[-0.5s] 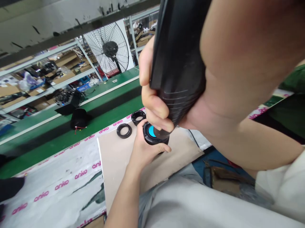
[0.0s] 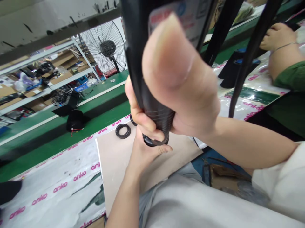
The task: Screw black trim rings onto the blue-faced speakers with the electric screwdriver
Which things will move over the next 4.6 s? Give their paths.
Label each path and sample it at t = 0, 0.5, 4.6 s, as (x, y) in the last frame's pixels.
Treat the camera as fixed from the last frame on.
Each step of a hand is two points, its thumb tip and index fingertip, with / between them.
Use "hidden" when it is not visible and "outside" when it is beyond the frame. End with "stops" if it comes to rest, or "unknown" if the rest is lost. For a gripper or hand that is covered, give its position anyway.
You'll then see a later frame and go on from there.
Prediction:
black electric screwdriver: hidden (206, 54) (145, 66)
black blue-faced speaker: (153, 140) (155, 134) hidden
left hand: (178, 146)/(151, 116) (175, 143)/(149, 122) (116, 160)/(98, 154)

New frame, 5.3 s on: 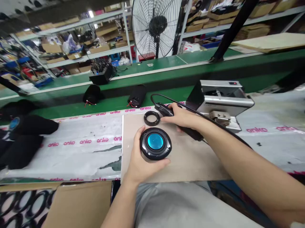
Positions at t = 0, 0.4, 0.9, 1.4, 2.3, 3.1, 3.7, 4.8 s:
black electric screwdriver: (179, 122) (200, 124) (182, 120) (179, 118) (183, 128) (184, 132) (189, 128) outside
black blue-faced speaker: (155, 143) (149, 141) (154, 140) (152, 141) (164, 143) (166, 144) (166, 146) (181, 140)
black trim ring: (173, 114) (173, 114) (173, 114) (171, 120) (164, 142) (166, 143) (167, 144) (181, 140)
left hand: (170, 161)/(142, 128) (160, 155)/(142, 126) (169, 152)/(138, 119) (169, 150)/(140, 126) (182, 162)/(150, 117) (190, 168)/(156, 116) (189, 172)/(162, 118) (203, 159)/(176, 124)
right hand: (161, 119)/(167, 110) (175, 116)/(181, 112) (170, 126)/(174, 107) (170, 124)/(172, 109) (179, 158)/(159, 121) (176, 159)/(179, 140) (174, 157)/(164, 123) unknown

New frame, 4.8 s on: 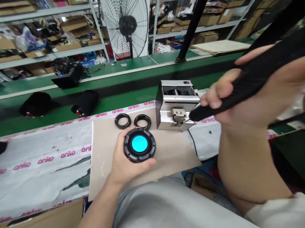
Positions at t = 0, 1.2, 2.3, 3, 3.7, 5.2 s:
black electric screwdriver: (253, 79) hidden hidden (233, 59) (223, 70) hidden
black blue-faced speaker: (140, 145) (165, 140) (164, 142) (165, 141) (165, 140) (164, 138)
black trim ring: (140, 144) (165, 139) (164, 142) (165, 141) (165, 140) (164, 138)
left hand: (158, 160)/(135, 129) (185, 159)/(160, 123) (184, 162)/(160, 125) (186, 164)/(159, 125) (184, 165)/(158, 124) (183, 170)/(156, 121)

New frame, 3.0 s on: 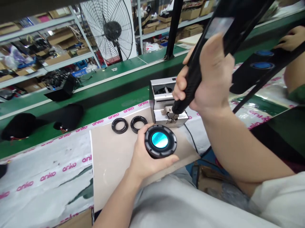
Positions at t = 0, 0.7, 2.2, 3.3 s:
black electric screwdriver: (203, 57) (200, 66) hidden (205, 63)
left hand: (182, 160)/(153, 125) (181, 161)/(152, 124) (179, 167)/(150, 122) (177, 155)/(150, 122)
right hand: (201, 26)/(192, 62) (188, 59)/(184, 74) unknown

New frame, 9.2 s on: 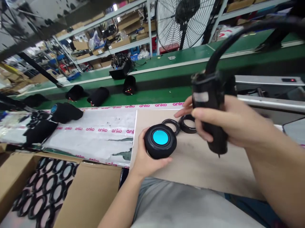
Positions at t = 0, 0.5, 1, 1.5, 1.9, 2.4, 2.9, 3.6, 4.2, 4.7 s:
black electric screwdriver: (211, 113) (202, 150) (188, 145) (184, 137) (189, 145) (191, 125) (188, 128) (198, 135) (197, 136) (199, 142)
black blue-faced speaker: (161, 141) (157, 149) (162, 155) (164, 158) (164, 157) (163, 153) (164, 158) (170, 147) stops
black trim ring: (188, 124) (188, 124) (188, 124) (188, 124) (188, 124) (181, 122) (173, 121) (170, 144) (172, 147) (172, 146)
left hand: (171, 160)/(147, 129) (171, 174)/(144, 122) (186, 182)/(158, 138) (183, 179)/(157, 138) (179, 180)/(162, 138) (178, 182)/(154, 133) (182, 185)/(153, 137) (190, 173)/(158, 125) (190, 181)/(162, 125) (194, 179)/(160, 124)
right hand: (183, 113)/(184, 110) (177, 150)/(173, 141) (165, 141)/(166, 134) (162, 139)/(167, 135) (169, 139)/(169, 139) (167, 127)/(175, 121) (171, 132)/(174, 117) (186, 161)/(167, 122) (186, 166)/(166, 124) (176, 167)/(173, 130)

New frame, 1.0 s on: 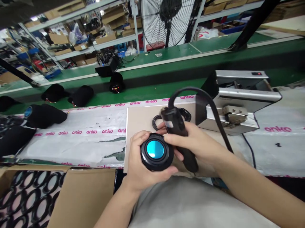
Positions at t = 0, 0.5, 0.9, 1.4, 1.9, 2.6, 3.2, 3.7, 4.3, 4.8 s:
black electric screwdriver: (180, 138) (176, 131) (181, 138) (182, 119) (178, 122) (189, 127) (189, 129) (190, 134) (191, 134) (189, 132)
black blue-faced speaker: (156, 151) (159, 154) (158, 153) (157, 150) (158, 154) (163, 142) (165, 144) stops
black trim ring: (183, 115) (183, 115) (183, 115) (173, 115) (164, 116) (163, 139) (165, 142) (165, 141) (167, 141) (169, 141)
left hand: (181, 175)/(151, 135) (178, 173)/(150, 135) (174, 174)/(155, 134) (174, 176)/(147, 130) (178, 178)/(146, 134) (184, 166)/(150, 121) (185, 174)/(154, 121) (188, 171)/(152, 121) (189, 174)/(156, 120) (189, 178)/(159, 122)
right hand: (158, 137)/(158, 130) (155, 136)/(160, 131) (162, 135)/(161, 134) (159, 123)/(166, 116) (163, 127)/(164, 112) (180, 155)/(159, 117) (180, 159)/(158, 120) (171, 162)/(165, 125) (172, 157)/(170, 140) (176, 161)/(167, 136)

